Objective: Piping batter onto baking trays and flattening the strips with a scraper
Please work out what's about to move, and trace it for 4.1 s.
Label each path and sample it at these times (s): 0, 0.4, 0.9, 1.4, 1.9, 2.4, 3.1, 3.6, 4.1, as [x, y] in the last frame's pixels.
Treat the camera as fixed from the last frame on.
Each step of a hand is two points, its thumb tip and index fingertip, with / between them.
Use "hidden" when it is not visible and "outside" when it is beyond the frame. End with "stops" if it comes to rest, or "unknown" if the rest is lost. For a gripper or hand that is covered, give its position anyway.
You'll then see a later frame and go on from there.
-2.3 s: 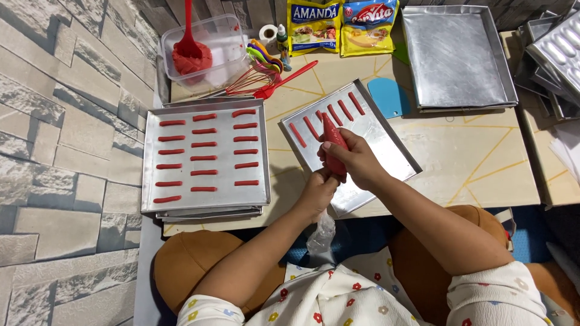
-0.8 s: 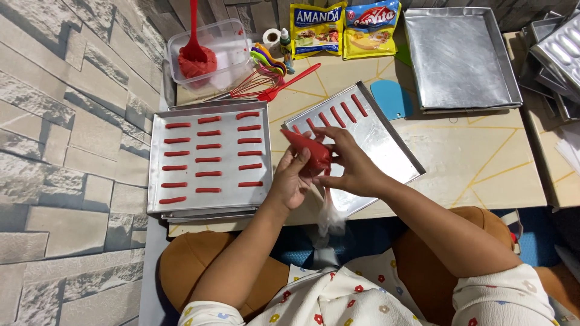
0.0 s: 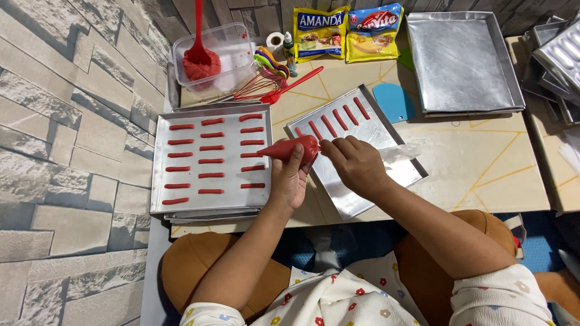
piping bag of red batter: [294, 149] [298, 150] [338, 200] [322, 198] [327, 182] [319, 177] [314, 182] [321, 182] [321, 181]
left hand: [300, 143]/[286, 139] [311, 154]/[301, 137] [314, 170]/[342, 167] [326, 177]/[337, 175] [320, 175]/[320, 175] [316, 170]/[311, 173] [314, 162]/[313, 167] [318, 159]/[317, 166] [317, 155]/[320, 162]
right hand: [323, 149]/[322, 143] [321, 155]/[320, 165] [347, 173]/[340, 181] [343, 170]/[340, 168] [328, 158]/[332, 163] [327, 163]/[330, 170] [328, 169]/[322, 166] [325, 163]/[320, 164] [324, 167]/[326, 166]

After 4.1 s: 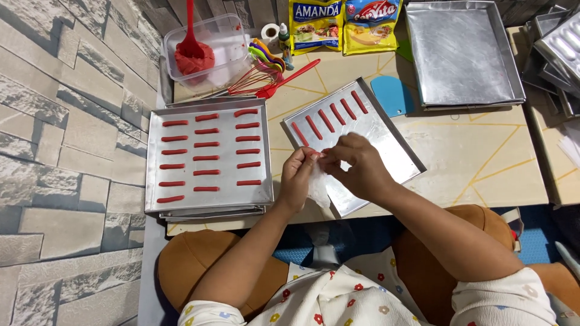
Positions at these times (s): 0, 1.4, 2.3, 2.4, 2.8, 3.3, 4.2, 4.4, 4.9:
piping bag of red batter: [319, 177] [330, 168] [336, 176] [335, 171] [333, 167] [327, 160] [329, 172] stops
left hand: [315, 151]/[318, 158] [315, 159]/[318, 154] [317, 159]/[317, 147] [320, 158]/[317, 150] [313, 166]/[317, 152] [327, 158]/[322, 153] [312, 158]/[315, 154] [320, 158]/[319, 156] [314, 157]/[315, 152]
right hand: [323, 164]/[324, 163] [317, 173]/[322, 157] [326, 171]/[323, 155] [321, 171]/[322, 153] [324, 169]/[319, 149] [327, 158]/[326, 152] [318, 163]/[317, 157] [326, 152]/[323, 155] [325, 160]/[308, 150]

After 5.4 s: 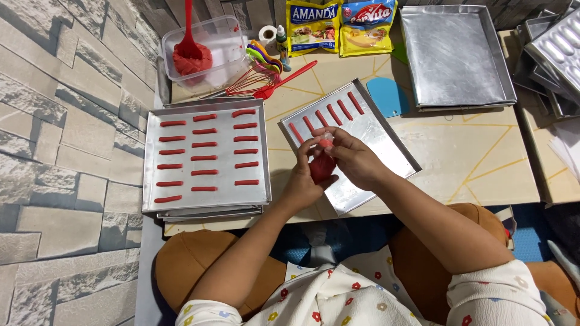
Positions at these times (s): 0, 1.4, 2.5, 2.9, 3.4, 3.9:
piping bag of red batter: [323, 166] [320, 166] [348, 129] [369, 127] [347, 145] [336, 158]
metal baking tray with six batter strips: [350, 146] [350, 146] [346, 146] [348, 142] [347, 132] [347, 132]
left hand: [339, 180]/[320, 140] [317, 175]/[329, 154] [325, 205]/[330, 184] [334, 200]/[327, 191] [321, 162]/[324, 149] [316, 156]/[311, 137]
right hand: [326, 149]/[313, 132] [331, 138]/[330, 144] [340, 154]/[330, 122] [355, 133]/[355, 121] [338, 165]/[333, 139] [332, 177]/[325, 151]

